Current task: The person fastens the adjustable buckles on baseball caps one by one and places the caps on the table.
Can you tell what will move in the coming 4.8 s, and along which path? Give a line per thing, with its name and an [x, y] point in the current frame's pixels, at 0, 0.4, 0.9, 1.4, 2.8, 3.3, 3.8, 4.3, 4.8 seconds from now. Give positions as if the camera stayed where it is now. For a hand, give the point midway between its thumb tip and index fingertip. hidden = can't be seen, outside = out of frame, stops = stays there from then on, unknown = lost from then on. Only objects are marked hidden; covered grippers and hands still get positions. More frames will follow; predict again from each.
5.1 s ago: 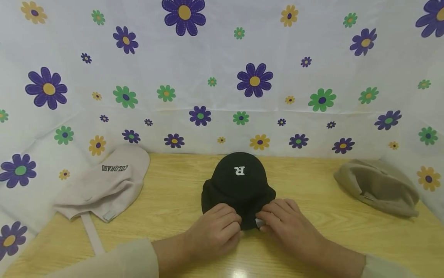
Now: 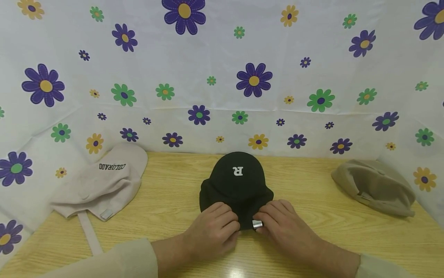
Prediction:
left hand: [229, 223] [230, 223] [231, 223] [231, 223] [239, 221] [240, 221] [240, 222] [229, 221] [226, 220]

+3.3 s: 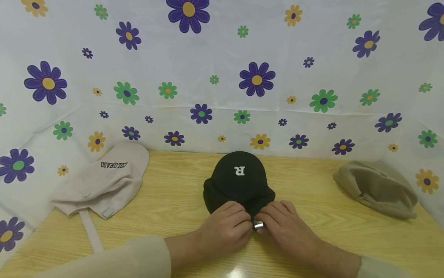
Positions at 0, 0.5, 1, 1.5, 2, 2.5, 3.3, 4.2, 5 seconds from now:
left hand: [242, 220] [242, 221] [231, 221] [228, 220] [229, 220] [231, 221] [234, 220] [237, 221] [238, 221]

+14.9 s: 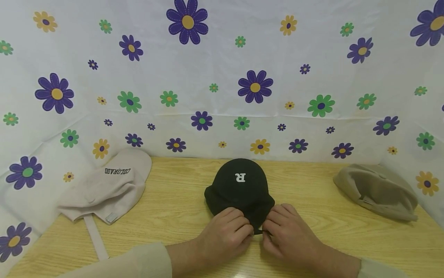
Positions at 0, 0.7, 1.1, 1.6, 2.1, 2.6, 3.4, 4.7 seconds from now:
right hand: [256, 225] [259, 226] [253, 226] [248, 228] [247, 228] [247, 229] [247, 229] [253, 227]

